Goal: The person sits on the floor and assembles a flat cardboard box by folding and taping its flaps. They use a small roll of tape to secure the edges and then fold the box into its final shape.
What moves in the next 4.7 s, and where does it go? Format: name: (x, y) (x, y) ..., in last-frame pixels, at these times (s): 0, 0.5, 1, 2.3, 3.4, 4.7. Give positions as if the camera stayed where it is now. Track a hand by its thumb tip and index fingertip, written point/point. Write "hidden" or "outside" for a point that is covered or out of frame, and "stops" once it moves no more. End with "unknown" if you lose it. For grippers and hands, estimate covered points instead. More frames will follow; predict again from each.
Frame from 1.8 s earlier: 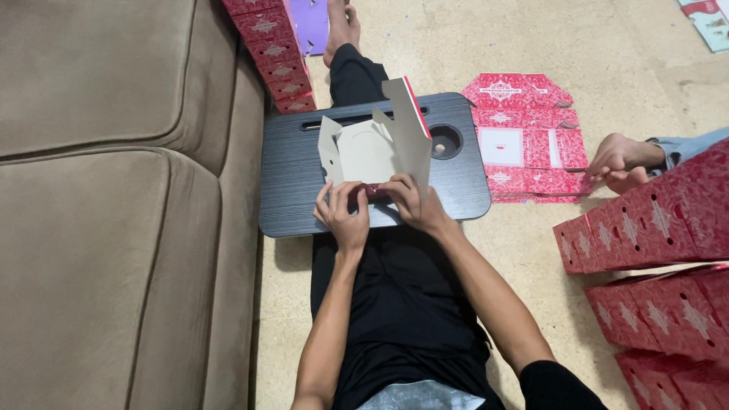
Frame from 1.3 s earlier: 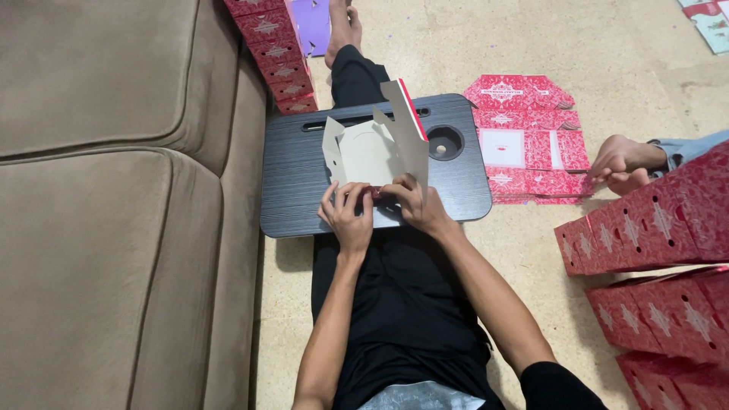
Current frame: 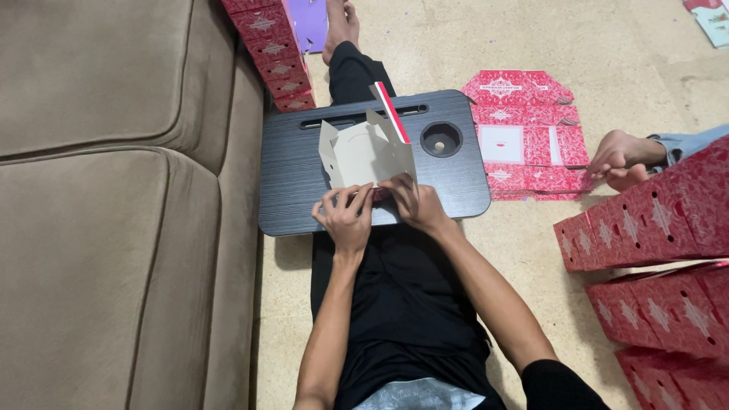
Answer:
left hand: (370, 191)/(372, 185) (379, 194)/(380, 188) (383, 191)/(376, 186) (357, 193)/(348, 194) (356, 181)/(343, 189) (377, 211)/(367, 210)
right hand: (392, 189)/(384, 186) (391, 187)/(386, 187) (390, 188)/(384, 187) (384, 193)/(378, 186) (393, 183)/(380, 179) (392, 203)/(380, 201)

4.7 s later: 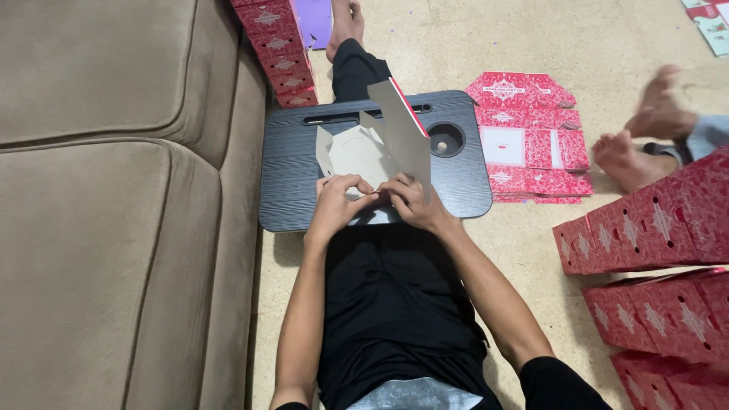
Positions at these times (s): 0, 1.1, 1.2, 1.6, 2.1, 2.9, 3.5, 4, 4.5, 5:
red patterned cardboard box with lid: (369, 156) (368, 160) (368, 159) (357, 160) (362, 161) (370, 173) (365, 165) (367, 163) (371, 157) (369, 155)
left hand: (377, 199)/(368, 197) (380, 194)/(378, 193) (382, 194)/(378, 192) (390, 180)/(400, 173) (398, 166)/(407, 161) (370, 186)/(367, 175) (377, 220)/(383, 197) (377, 210)/(382, 195) (361, 222)/(377, 195) (369, 195)/(368, 194)
right hand: (392, 192)/(380, 189) (394, 188)/(385, 184) (396, 185)/(386, 182) (406, 165)/(406, 145) (379, 220)/(363, 208) (371, 244)/(369, 230) (389, 225)/(394, 186) (393, 205)/(398, 198) (408, 199)/(414, 199) (427, 201)/(396, 195)

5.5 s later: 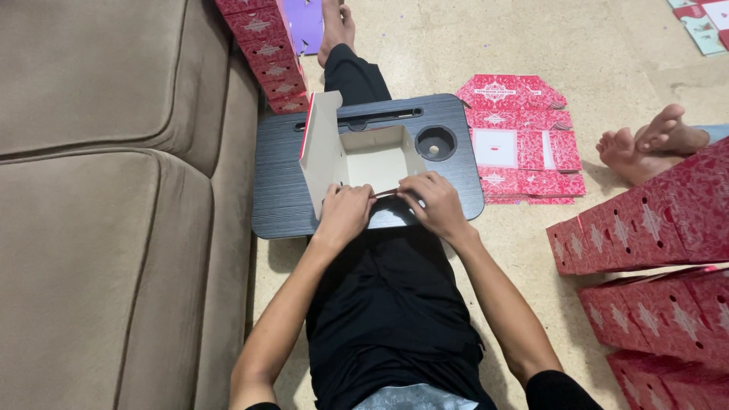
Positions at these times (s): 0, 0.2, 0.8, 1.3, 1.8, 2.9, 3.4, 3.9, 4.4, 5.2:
left hand: (372, 200)/(368, 200) (376, 200)/(370, 200) (376, 199)/(370, 200) (374, 202)/(371, 201) (385, 224)/(371, 181) (363, 216)/(362, 216) (353, 205)/(319, 201) (363, 197)/(344, 186) (350, 205)/(343, 195) (347, 204)/(322, 203)
right hand: (399, 194)/(399, 191) (401, 189)/(402, 185) (389, 196)/(387, 188) (393, 201)/(379, 192) (401, 184)/(388, 176) (402, 197)/(386, 191) (387, 203)/(376, 189) (378, 210)/(368, 195) (381, 209)/(374, 197) (384, 209)/(374, 198)

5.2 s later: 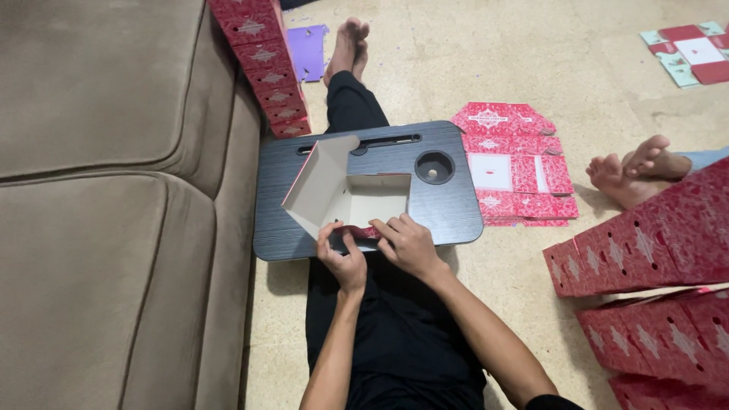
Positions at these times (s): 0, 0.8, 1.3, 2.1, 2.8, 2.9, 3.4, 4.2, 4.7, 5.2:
red patterned cardboard box with lid: (360, 202) (361, 201) (367, 200) (373, 193) (378, 188) (380, 190) (382, 191) (391, 197) (394, 191) (389, 219)
left hand: (346, 230)/(322, 230) (350, 224)/(328, 226) (363, 222)/(313, 225) (365, 209)/(308, 207) (362, 204)/(348, 196) (362, 204)/(349, 197) (364, 206)/(355, 194) (354, 193)/(354, 182) (360, 193)/(356, 179) (358, 214)/(352, 189)
right hand: (382, 235)/(373, 224) (376, 226)/(377, 223) (370, 231)/(373, 227) (371, 228)/(368, 214) (363, 243)/(360, 209) (370, 243)/(365, 213) (415, 208)/(406, 191) (423, 192)/(420, 179) (423, 189)/(415, 179) (420, 207)/(417, 192)

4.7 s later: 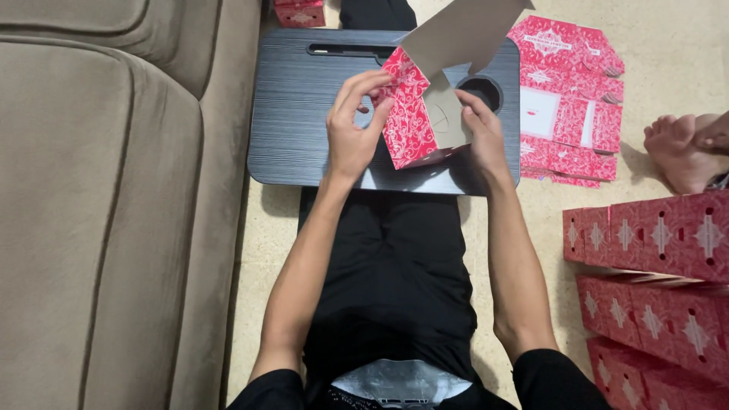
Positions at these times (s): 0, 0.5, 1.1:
red patterned cardboard box with lid: (429, 105) (413, 139) (382, 127)
left hand: (391, 100)/(390, 80) (377, 128)/(375, 94) (335, 95)/(315, 69)
right hand: (462, 108)/(454, 94) (453, 130)/(452, 111) (465, 116)/(478, 83)

